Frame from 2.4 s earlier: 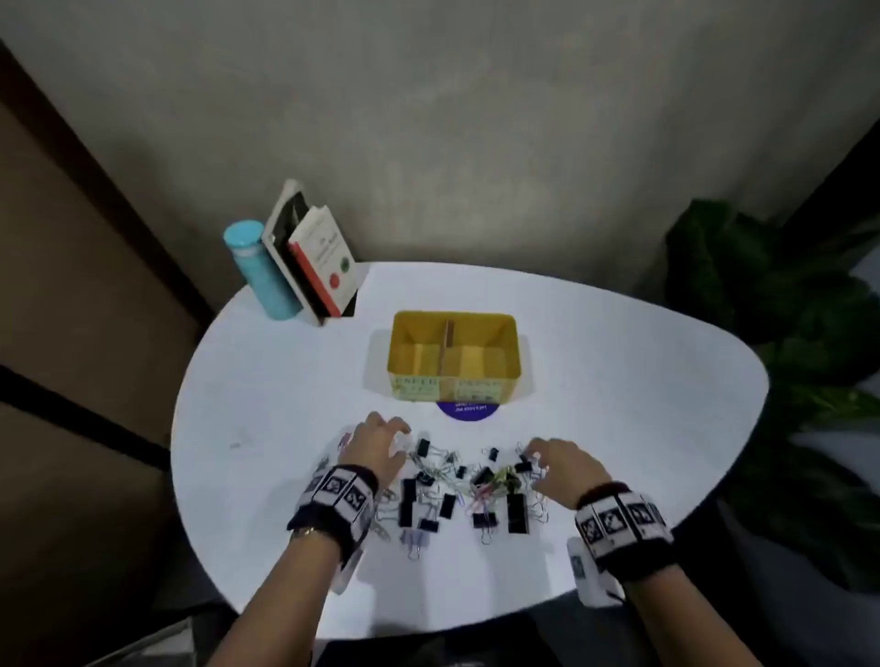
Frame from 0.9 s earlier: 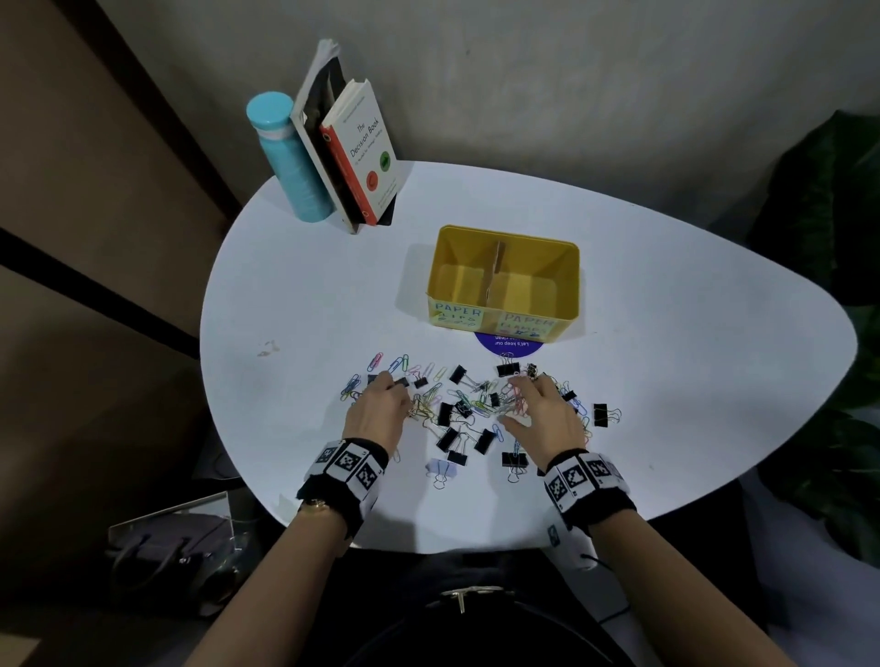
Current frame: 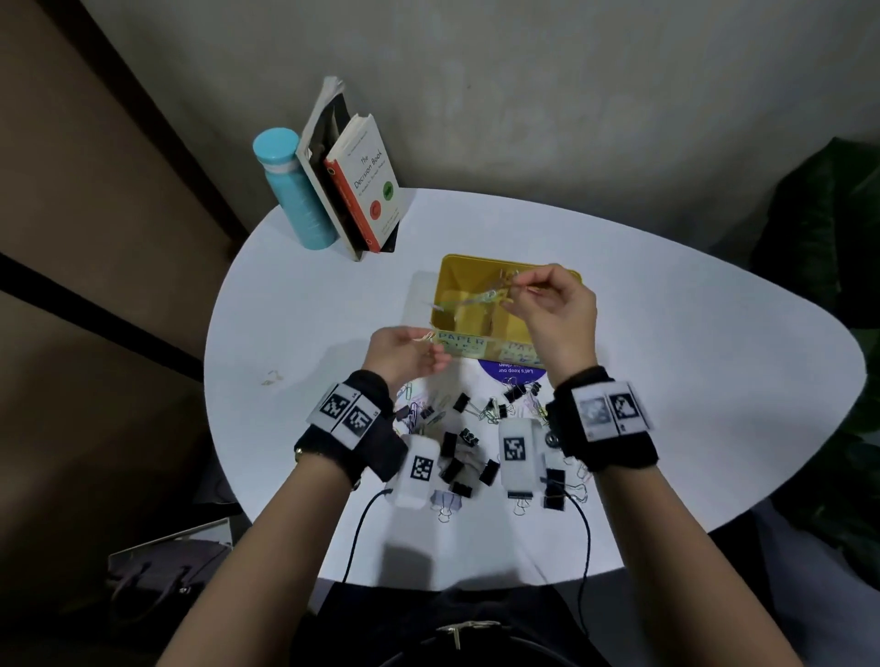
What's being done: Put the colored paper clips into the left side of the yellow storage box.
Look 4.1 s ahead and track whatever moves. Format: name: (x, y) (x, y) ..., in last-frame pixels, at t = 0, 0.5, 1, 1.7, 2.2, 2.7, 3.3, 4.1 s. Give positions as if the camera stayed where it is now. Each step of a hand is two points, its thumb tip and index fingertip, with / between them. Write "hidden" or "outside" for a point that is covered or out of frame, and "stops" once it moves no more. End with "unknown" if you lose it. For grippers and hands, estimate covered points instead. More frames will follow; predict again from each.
large black binder clip: hidden hidden (382, 410) (382, 410) (382, 410) (382, 410) (350, 404) (269, 404)
bunch of colored paper clips: (488, 294) (463, 306) (463, 306) (463, 306) hidden hidden hidden hidden
left hand: (429, 349)/(431, 335) (409, 313)/(416, 297) (361, 428)/(366, 400) (385, 441)/(380, 444) (452, 321)/(445, 322) (397, 370)/(403, 351) (358, 414)/(362, 392) (415, 468)/(409, 456)
right hand: (514, 296)/(516, 287) (501, 310)/(494, 302) (488, 413)/(473, 395) (447, 420)/(448, 409) (497, 385)/(494, 378) (466, 336)/(462, 333) (446, 401)/(418, 391) (428, 440)/(427, 429)

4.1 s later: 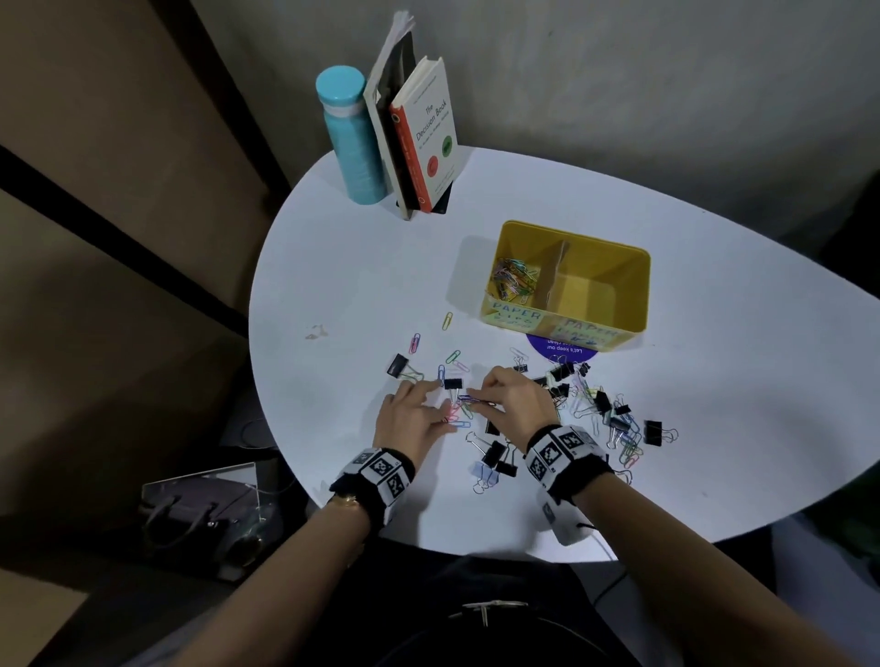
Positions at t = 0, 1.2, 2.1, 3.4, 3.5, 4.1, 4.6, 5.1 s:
bunch of colored paper clips: hidden hidden hidden (460, 401) (457, 401) (457, 393) (521, 266) hidden
left hand: (457, 436)/(451, 424) (448, 294)/(458, 282) (386, 393)/(385, 350) (444, 414)/(449, 392) (445, 425)/(440, 381) (451, 392)/(441, 389) (515, 267)/(510, 264) (442, 371)/(451, 335)
right hand: (471, 409)/(471, 399) (511, 406)/(508, 405) (473, 383)/(460, 339) (504, 418)/(509, 409) (496, 410)/(504, 396) (472, 412)/(478, 403) (511, 403)/(500, 381) (521, 297)/(516, 287)

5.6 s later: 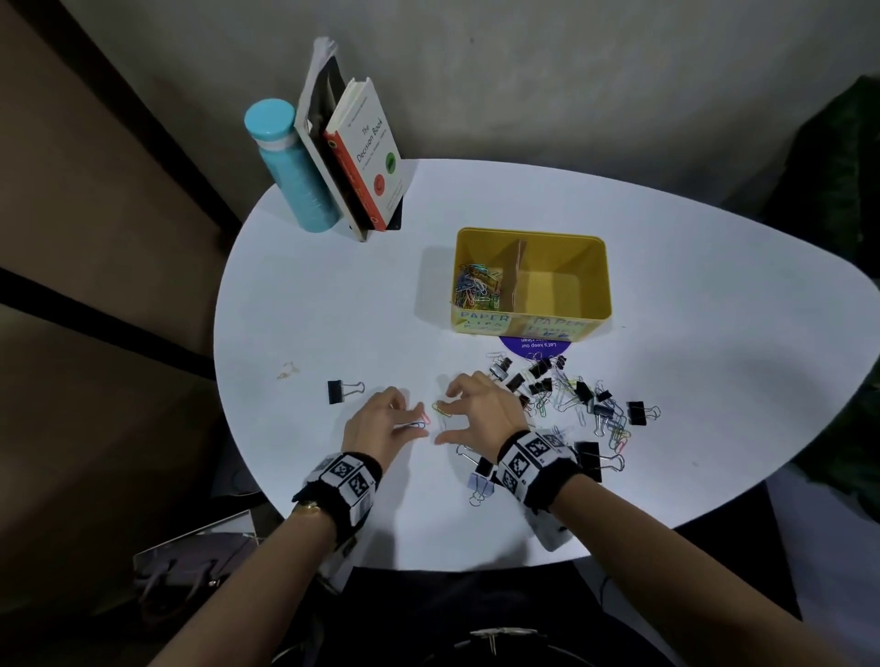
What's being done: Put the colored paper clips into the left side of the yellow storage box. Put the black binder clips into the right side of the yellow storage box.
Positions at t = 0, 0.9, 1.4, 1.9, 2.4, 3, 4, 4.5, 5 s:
pink paper clip: (424, 418) (424, 418) (424, 418) (424, 418) (424, 418) (466, 445) hidden hidden hidden
black binder clip: hidden hidden hidden hidden hidden hidden hidden (594, 396) (609, 379)
left hand: (429, 428)/(418, 418) (416, 430)/(413, 422) (404, 439)/(414, 427) (440, 341)/(439, 343) (439, 401)/(447, 385) (429, 418)/(426, 418) (496, 319)/(510, 308) (492, 437)/(481, 405) (538, 426)/(533, 382)
right hand: (434, 439)/(439, 412) (494, 321)/(493, 321) (475, 423)/(482, 409) (482, 445)/(493, 438) (503, 294)/(500, 276) (496, 420)/(508, 423) (568, 312)/(555, 308) (587, 408)/(584, 393) (615, 385)/(605, 372)

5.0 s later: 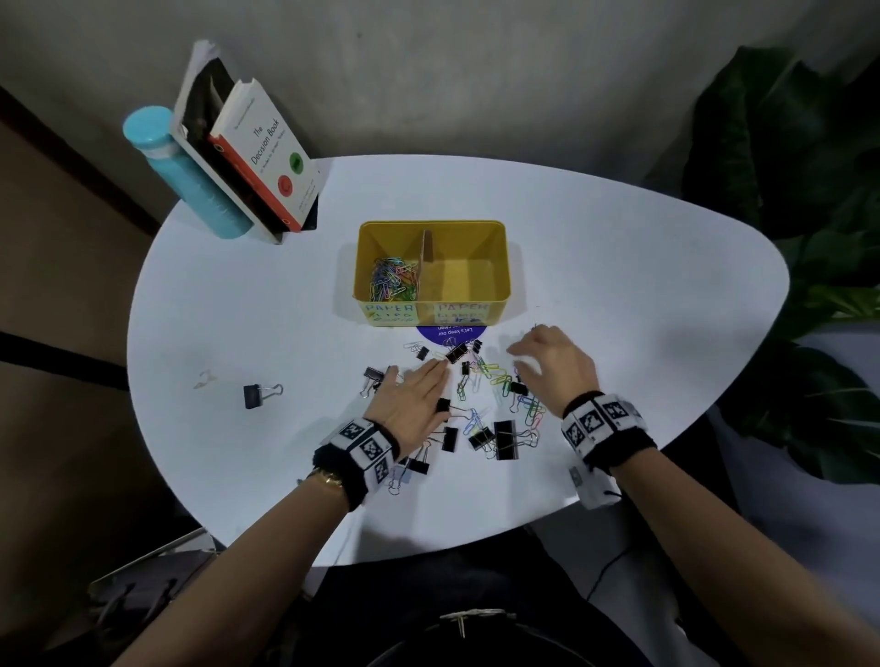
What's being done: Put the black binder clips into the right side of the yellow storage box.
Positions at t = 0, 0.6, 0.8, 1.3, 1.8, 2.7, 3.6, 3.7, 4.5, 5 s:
black binder clip: (521, 358) (536, 337) stops
bunch of colored paper clips: (498, 378) (490, 382) (491, 387) (478, 390) hidden hidden hidden hidden hidden hidden
left hand: (449, 411)/(447, 368) (430, 400)/(456, 355) (410, 406)/(443, 364) (461, 385)/(462, 381) (426, 343)/(422, 347) (417, 407)/(422, 380) (385, 395)/(399, 346) (396, 386)/(415, 340) (438, 398)/(440, 397) (403, 424)/(424, 403)
right hand: (523, 364)/(514, 351) (534, 405)/(488, 377) (525, 402)/(516, 371) (489, 394)/(495, 382) (477, 339)/(478, 339) (483, 375)/(443, 356) (511, 386)/(461, 352) (499, 367)/(456, 332) (482, 415)/(473, 379) (480, 393)/(478, 389)

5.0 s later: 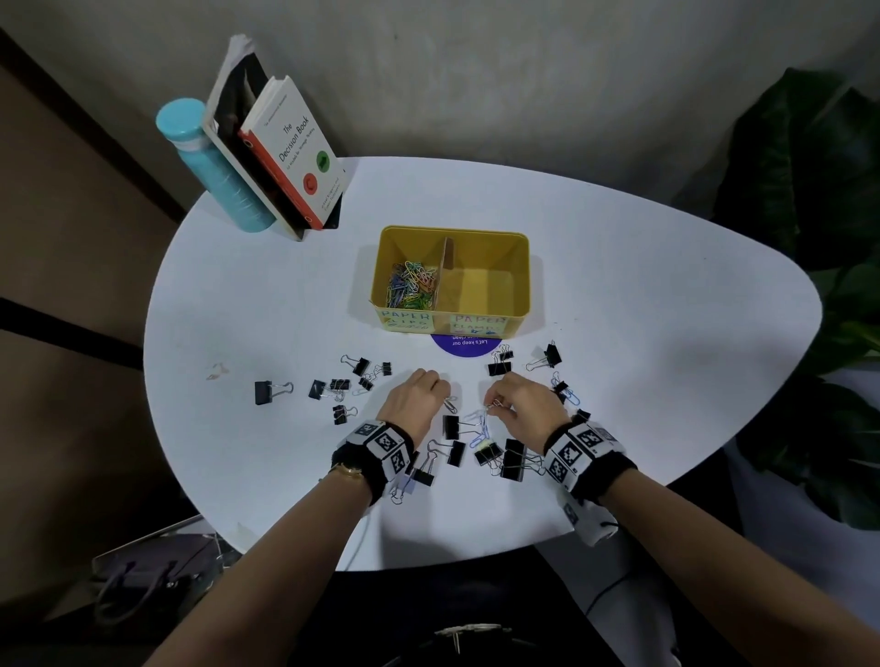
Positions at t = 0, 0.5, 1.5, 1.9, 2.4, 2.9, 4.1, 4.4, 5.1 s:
black binder clip: (451, 426) (451, 426) (450, 421) (442, 414) (431, 405) (421, 396) stops
black binder clip: (457, 452) (457, 452) (454, 451) (424, 431) stops
left hand: (410, 433)/(433, 413) (421, 308)/(422, 309) (460, 477)/(464, 438) (444, 435)/(440, 394) (454, 420)/(452, 419) (433, 344)/(431, 344) (365, 406)/(354, 393) (353, 404)/(353, 404) (347, 409)/(354, 395)
right hand: (491, 408)/(489, 404) (489, 408)/(491, 403) (480, 411)/(481, 412) (480, 453)/(493, 418) (473, 442)/(489, 422) (498, 461)/(491, 444) (451, 423)/(464, 407) (456, 410)/(463, 411) (412, 280)/(410, 274)

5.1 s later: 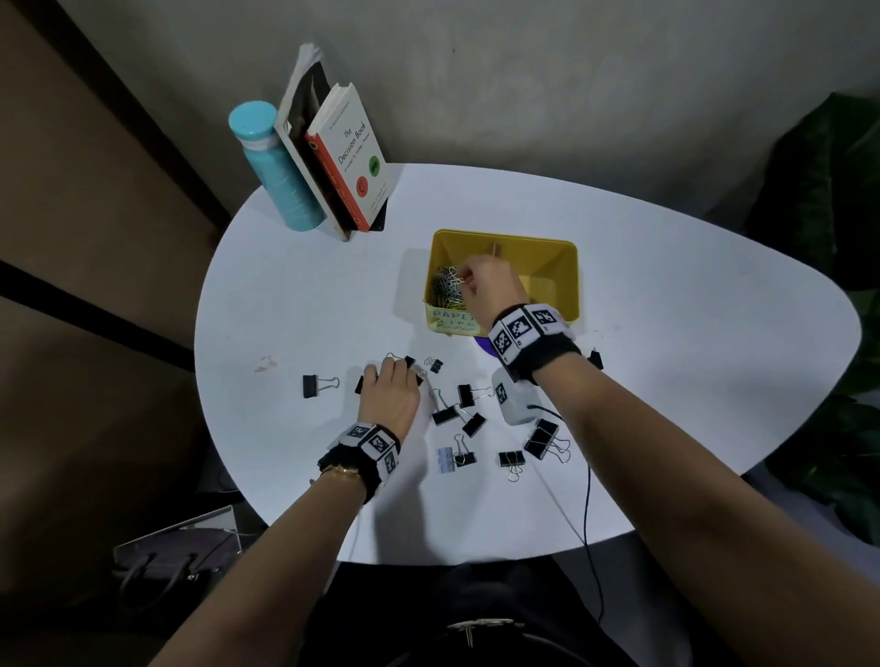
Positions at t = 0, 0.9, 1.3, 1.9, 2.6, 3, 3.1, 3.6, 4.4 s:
blue paper clips: hidden hidden (617, 401) (616, 398) (611, 396) (615, 413) (607, 424) (619, 431) (624, 431)
left hand: (391, 406)/(399, 393) (443, 289)/(444, 287) (579, 368)/(569, 359) (555, 485)/(562, 439) (581, 433)/(587, 387) (528, 431)/(527, 425) (529, 431)/(534, 423) (570, 440)/(574, 417) (570, 436)/(569, 435)
right hand: (464, 282)/(462, 276) (646, 383)/(633, 374) (625, 426)/(630, 403) (626, 413)/(622, 393) (631, 434)/(616, 411) (633, 444)/(605, 412) (609, 444)/(604, 413) (601, 435)/(604, 422) (607, 432)/(609, 428)

